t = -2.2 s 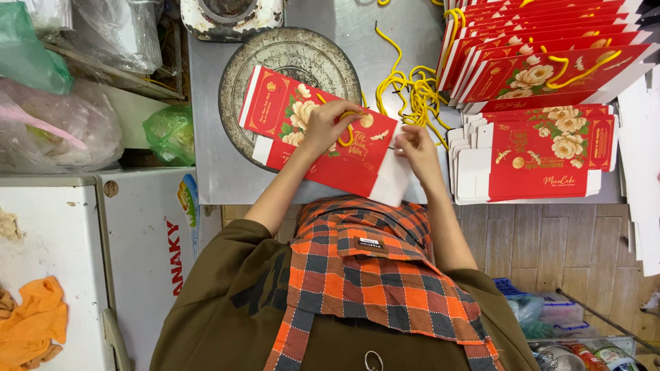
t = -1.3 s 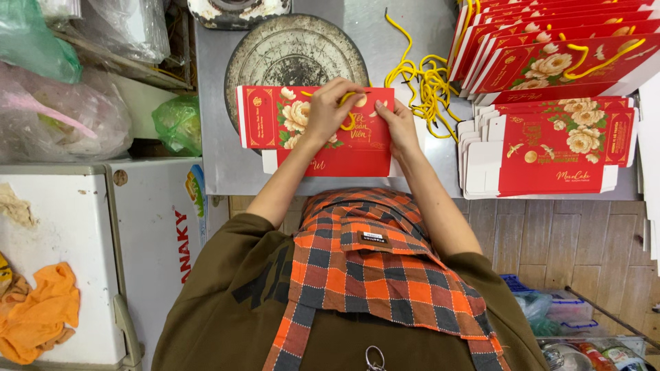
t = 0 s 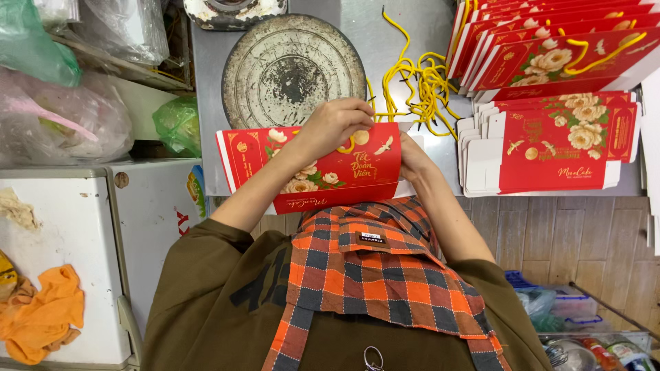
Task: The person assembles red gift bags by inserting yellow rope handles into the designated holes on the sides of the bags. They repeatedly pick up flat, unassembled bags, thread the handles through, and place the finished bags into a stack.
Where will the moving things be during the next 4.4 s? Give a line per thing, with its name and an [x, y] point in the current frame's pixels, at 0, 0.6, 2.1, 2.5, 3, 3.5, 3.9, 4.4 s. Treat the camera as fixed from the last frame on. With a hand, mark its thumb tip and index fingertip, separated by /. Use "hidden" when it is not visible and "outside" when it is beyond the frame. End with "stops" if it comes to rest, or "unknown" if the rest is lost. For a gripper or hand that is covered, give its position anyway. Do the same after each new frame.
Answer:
red floral gift bag: [315, 165] [319, 162] [330, 156] [382, 135] [535, 93] [575, 49] [580, 58] [580, 58]
yellow rope handle: [345, 147] [342, 142] [349, 137] [398, 144] [522, 71] [595, 35] [613, 59] [613, 59]
yellow rope handle: hidden hidden hidden hidden hidden [392, 116] [392, 114] [415, 89]
left hand: [366, 128]/[370, 122] [360, 120]/[355, 116] [357, 101]/[349, 96] [355, 120]/[354, 114] [422, 136]/[432, 100] [368, 154]/[369, 134] [377, 153]/[390, 150] [422, 136]/[419, 127]
right hand: [381, 134]/[372, 132] [380, 132]/[377, 127] [377, 140]/[392, 102] [454, 120]/[489, 86] [525, 105]/[511, 103] [567, 57]/[601, 14] [465, 131]/[481, 111] [533, 183]/[543, 190]

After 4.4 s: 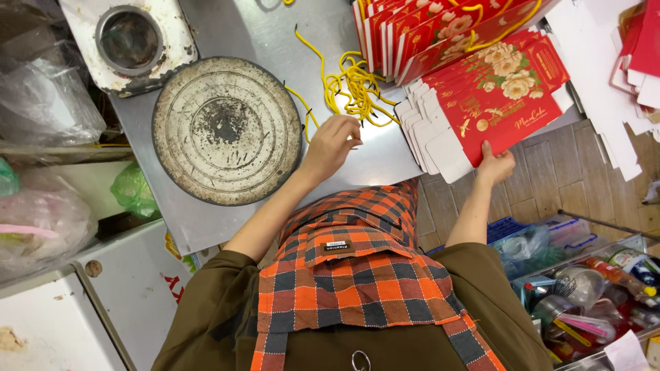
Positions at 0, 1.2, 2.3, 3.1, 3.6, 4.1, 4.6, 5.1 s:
red floral gift bag: [495, 108] [313, 123] [332, 148] [331, 141] [342, 135] [294, 117] [322, 81] [325, 71]
yellow rope handle: [335, 103] [283, 173] hidden [351, 188] [351, 188] [363, 185] [339, 128] [325, 144]
left hand: [359, 142]/[353, 136] [286, 113]/[275, 111] [286, 151]/[293, 147] [279, 138]/[301, 138] [305, 121]/[321, 123] [219, 141]/[248, 125] [225, 143]/[270, 108] [302, 141]/[312, 130]
right hand: [485, 141]/[497, 145] [331, 122]/[332, 105] [290, 155]/[292, 148] [363, 138]/[366, 127] [352, 151]/[351, 135] [402, 169]/[402, 165] [324, 119]/[327, 109] [316, 116]/[320, 111]

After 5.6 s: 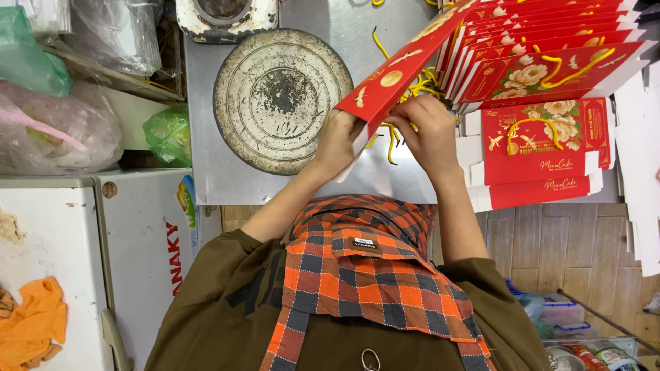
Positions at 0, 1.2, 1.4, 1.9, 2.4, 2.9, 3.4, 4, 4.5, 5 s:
red floral gift bag: [397, 77] [290, 106] [300, 106] [295, 110] [298, 100] [291, 107] [298, 108] [316, 156] [310, 167] [315, 160]
yellow rope handle: [392, 129] [281, 104] [281, 104] [281, 108] [282, 104] [279, 108] [286, 110] [309, 160] [312, 154] [323, 153]
left hand: [363, 124]/[368, 115] [197, 88]/[192, 98] [203, 86]/[200, 90] [310, 83]/[302, 85] [304, 88]/[300, 88] [306, 96]/[305, 91] [318, 104]/[306, 94] [337, 140]/[324, 132] [332, 157]/[322, 146] [326, 123]/[326, 130]
right hand: [386, 118]/[401, 112] [414, 115]/[415, 111] [372, 92]/[376, 85] [332, 100]/[351, 70] [329, 82]/[330, 75] [323, 94]/[320, 85] [350, 104]/[331, 94] [349, 141]/[341, 133] [357, 152]/[357, 156] [361, 141]/[354, 138]

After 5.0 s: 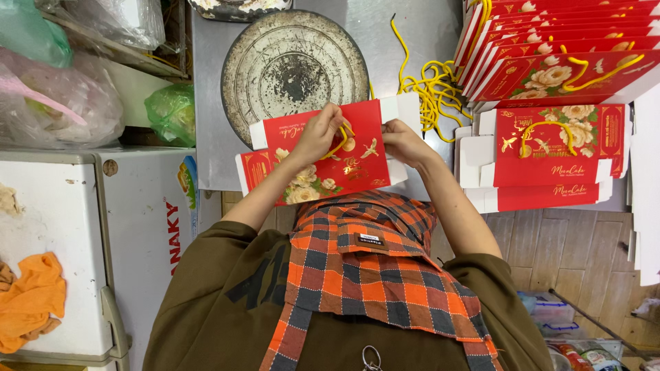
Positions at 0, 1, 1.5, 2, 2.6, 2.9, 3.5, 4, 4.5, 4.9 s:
red floral gift bag: [325, 151] [425, 85] [533, 124] [515, 96] [488, 72] [370, 14] [363, 21] [362, 23] [375, 33] [395, 38]
yellow rope handle: [336, 146] [423, 93] hidden hidden hidden hidden hidden hidden hidden hidden
yellow rope handle: hidden hidden hidden hidden hidden [398, 123] [396, 127] [412, 103] [445, 119] [427, 109]
left hand: [342, 115]/[340, 123] [401, 92]/[407, 73] [458, 145]/[474, 119] [409, 98]/[405, 80] [407, 120]/[420, 114] [338, 38]/[373, 32] [361, 70]/[375, 52] [353, 73]/[370, 55] [357, 86]/[375, 70] [366, 89]/[391, 78]
right hand: [375, 136]/[367, 133] [505, 137]/[533, 126] [509, 158]/[517, 141] [520, 135]/[507, 108] [517, 100]/[506, 79] [410, 128]/[420, 127] [381, 157]/[395, 152] [407, 116]/[410, 116] [438, 107]/[463, 112] [414, 97]/[423, 97]

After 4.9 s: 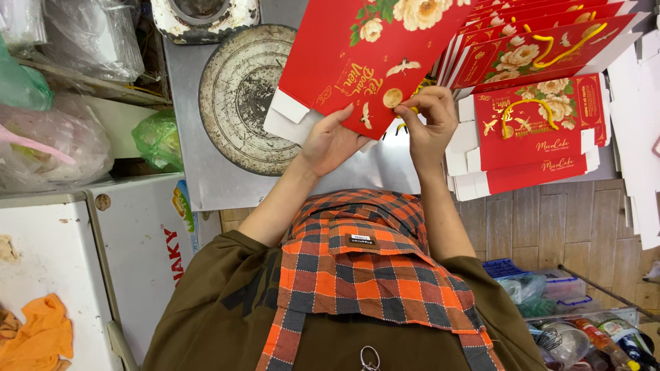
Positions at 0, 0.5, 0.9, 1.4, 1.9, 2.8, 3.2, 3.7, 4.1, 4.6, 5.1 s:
red floral gift bag: [371, 52] [377, 53] [442, 63] [401, 52] [389, 55] [276, 75] [289, 91] [282, 86] [279, 79] [283, 94] [276, 98]
yellow rope handle: [410, 115] [398, 133] [400, 128] [394, 143] [402, 122] [367, 128] [348, 135] [339, 127] [334, 123] [323, 143] [310, 160]
left hand: [349, 104]/[372, 90] [362, 140]/[377, 118] [356, 131]/[363, 118] [365, 131]/[368, 112] [364, 130]/[366, 109] [263, 138]/[257, 121] [258, 141]/[224, 141] [320, 111]/[316, 108] [303, 116]/[300, 118] [293, 118]/[292, 117] [308, 131]/[303, 128]
right hand: [396, 105]/[405, 105] [391, 109]/[400, 107] [396, 112]/[408, 111] [384, 129]/[396, 129] [382, 127]/[399, 122] [454, 130]/[455, 122] [410, 130]/[418, 123] [375, 80]/[379, 61] [359, 46]/[353, 37] [353, 111]/[351, 93] [337, 122]/[338, 111]

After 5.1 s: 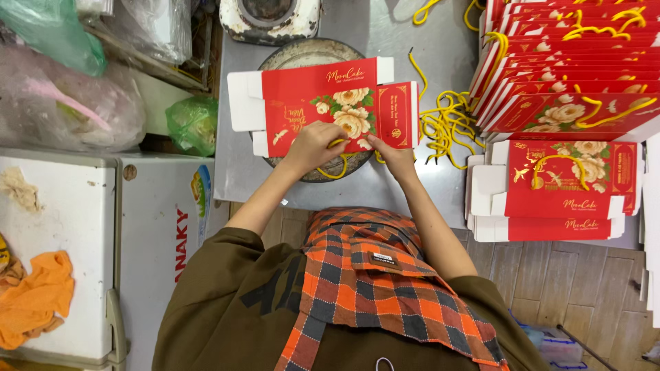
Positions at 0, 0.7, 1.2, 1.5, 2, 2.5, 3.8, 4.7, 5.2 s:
red floral gift bag: [325, 106] [343, 100] [337, 108] [335, 116] [369, 101] [363, 115] [368, 121] [459, 132] [576, 121]
yellow rope handle: hidden hidden hidden hidden hidden hidden hidden [422, 113] [544, 92]
yellow rope handle: [341, 170] [334, 159] [336, 167] [324, 172] [344, 130] [333, 147] [330, 142] [433, 179] [556, 150]
left hand: [345, 142]/[342, 138] [357, 147]/[351, 143] [357, 162]/[348, 101] [360, 171]/[363, 76] [362, 158]/[363, 112] [351, 140]/[367, 127] [346, 137]/[342, 140] [413, 132]/[408, 116] [434, 142]/[449, 110]
right hand: [372, 139]/[375, 128] [383, 136]/[387, 126] [376, 150]/[378, 140] [379, 160]/[381, 149] [388, 166]/[392, 153] [411, 170]/[410, 154] [427, 156]/[423, 140] [496, 151]/[578, 148] [581, 118]/[579, 113]

